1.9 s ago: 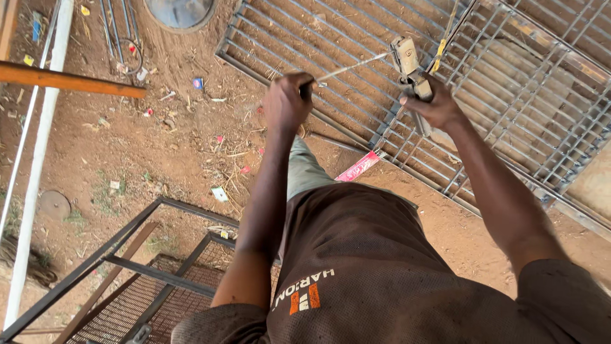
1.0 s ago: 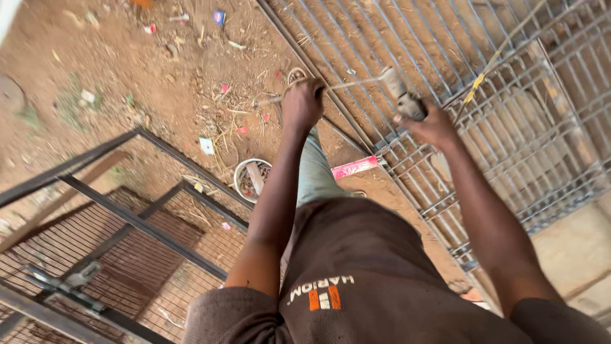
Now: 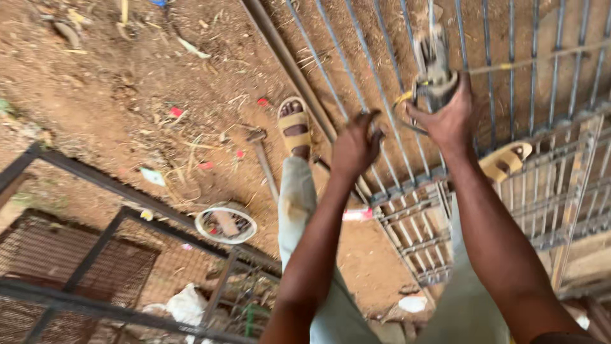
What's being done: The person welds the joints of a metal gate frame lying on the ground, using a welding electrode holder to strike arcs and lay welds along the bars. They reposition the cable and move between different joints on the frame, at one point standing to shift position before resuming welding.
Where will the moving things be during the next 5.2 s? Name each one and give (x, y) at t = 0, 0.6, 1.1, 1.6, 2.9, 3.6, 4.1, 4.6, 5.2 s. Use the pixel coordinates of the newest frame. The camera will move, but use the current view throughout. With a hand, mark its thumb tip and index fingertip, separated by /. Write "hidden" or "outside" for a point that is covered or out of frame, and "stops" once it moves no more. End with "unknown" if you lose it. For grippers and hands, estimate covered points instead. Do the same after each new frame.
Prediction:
welding electrode holder with rod and cable: (436, 81) (433, 11) (414, 16) (405, 15) outside outside outside outside outside
left hand: (382, 133)/(377, 110) (398, 143)/(386, 131) (393, 142)/(382, 132) (392, 142)/(380, 132) outside (491, 20)/outside outside outside outside
right hand: (401, 104)/(444, 75) (406, 22)/outside (388, 31)/(425, 4) (380, 30)/(417, 3) outside outside outside outside outside

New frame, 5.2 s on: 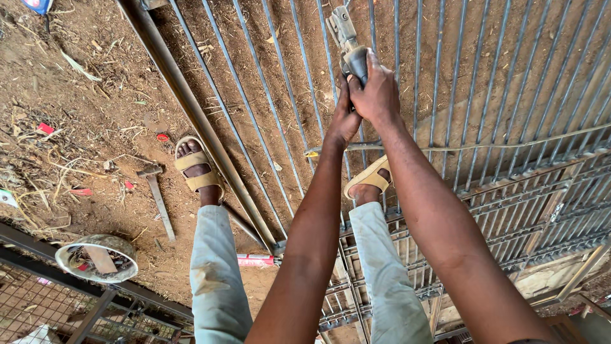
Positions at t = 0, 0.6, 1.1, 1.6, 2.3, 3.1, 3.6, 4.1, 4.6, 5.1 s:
welding electrode holder with rod and cable: (354, 56) (354, 57) (355, 58) (348, 67) (337, 64) (335, 66) (335, 66) (334, 65) (313, 94) (247, 174)
left hand: (378, 96)/(343, 57) (376, 97)/(341, 61) (378, 96)/(344, 59) (370, 104)/(334, 60) (357, 106)/(325, 64) (356, 106)/(324, 65) (350, 112)/(324, 65) (353, 105)/(323, 67) (336, 104)/(306, 78) (271, 180)/(237, 159)
right hand: (340, 62)/(367, 21) (342, 62)/(367, 22) (343, 64)/(371, 26) (333, 75)/(357, 27) (324, 67)/(348, 26) (324, 73)/(346, 30) (322, 70)/(343, 37) (316, 68)/(343, 26) (307, 98)/(315, 76) unknown

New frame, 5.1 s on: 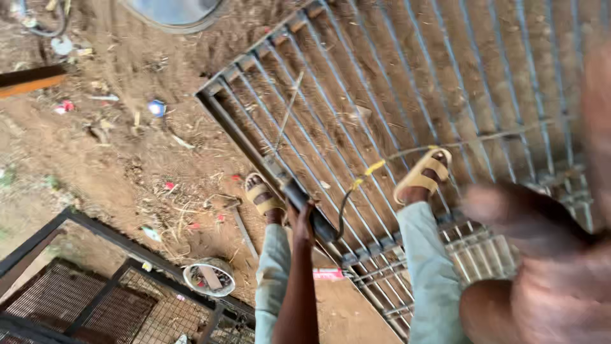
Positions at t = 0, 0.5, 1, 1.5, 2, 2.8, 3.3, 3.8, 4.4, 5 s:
welding electrode holder with rod and cable: (296, 194) (317, 178) (320, 174) (356, 119) (368, 62) stops
left hand: (315, 196)/(288, 184) (332, 190)/(312, 173) (335, 184)/(317, 169) (375, 121)/(340, 113) (391, 59)/(354, 61) (396, 60)/(358, 59) (390, 67)/(359, 62) (389, 65)/(359, 61) (390, 65)/(366, 60) (391, 66)/(357, 61)
right hand: (516, 317)/(542, 240) outside (608, 295)/outside (367, 99)/(376, 73) (362, 69)/(367, 46) (371, 66)/(374, 48) (373, 74)/(378, 55) (368, 72)/(372, 55) (371, 70)/(376, 52) (369, 67)/(375, 51)

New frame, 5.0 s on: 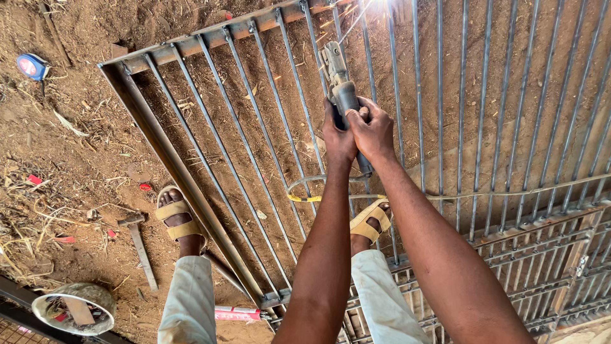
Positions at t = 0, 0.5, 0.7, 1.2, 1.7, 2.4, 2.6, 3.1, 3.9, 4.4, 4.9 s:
welding electrode holder with rod and cable: (345, 95) (344, 93) (343, 94) (343, 93) (370, 84) (370, 79) (370, 78) (368, 76) (368, 76) (377, 76) (386, 77)
left hand: (365, 105)/(328, 87) (364, 103)/(330, 87) (364, 103)/(327, 86) (367, 106)/(323, 90) (395, 86)/(353, 72) (393, 83)/(350, 68) (398, 85)/(350, 71) (393, 83)/(347, 71) (390, 85)/(349, 69) (399, 89)/(346, 68) (410, 93)/(354, 65)
right hand: (343, 101)/(352, 84) (343, 101)/(350, 84) (342, 100)/(350, 84) (344, 103)/(349, 88) (369, 91)/(376, 68) (370, 86)/(375, 67) (370, 86)/(375, 69) (370, 87)/(373, 72) (370, 87)/(374, 73) (377, 85)/(382, 69) (387, 93)/(397, 70)

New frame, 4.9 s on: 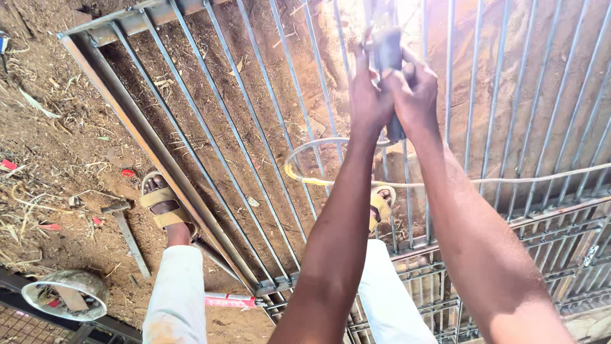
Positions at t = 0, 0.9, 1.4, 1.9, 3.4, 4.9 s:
welding electrode holder with rod and cable: (388, 50) (414, 48) (412, 46) (413, 46) (414, 43) (470, 33)
left hand: (414, 68)/(351, 36) (444, 47)/(400, 24) (443, 48)/(381, 25) (443, 49)/(382, 23) (442, 46)/(384, 17) (286, 239)/(278, 220)
right hand: (387, 68)/(400, 41) (414, 66)/(428, 35) (413, 63)/(427, 34) (415, 61)/(426, 33) (415, 57)/(427, 33) (441, 53)/(471, 39)

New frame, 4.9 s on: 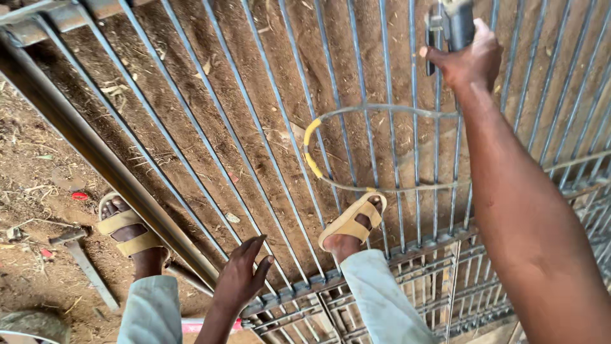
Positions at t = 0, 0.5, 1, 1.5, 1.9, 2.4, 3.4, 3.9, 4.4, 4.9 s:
welding electrode holder with rod and cable: (457, 27) (465, 22) (463, 17) (456, 16) (474, 10) (464, 5) outside outside outside outside
left hand: (271, 258)/(262, 237) (254, 251)/(243, 231) (257, 249)/(246, 229) (255, 249)/(244, 227) (255, 249)/(244, 227) (255, 248)/(244, 227) (226, 256)/(216, 233) stops
right hand: (428, 48)/(458, 33) (428, 48)/(457, 41) (426, 44)/(457, 37) (423, 45)/(451, 41) (435, 33)/(451, 34) (433, 36)/(469, 38) (455, 23)/(481, 18) (449, 25)/(478, 24) (453, 21)/(486, 27) (456, 23)/(487, 29)

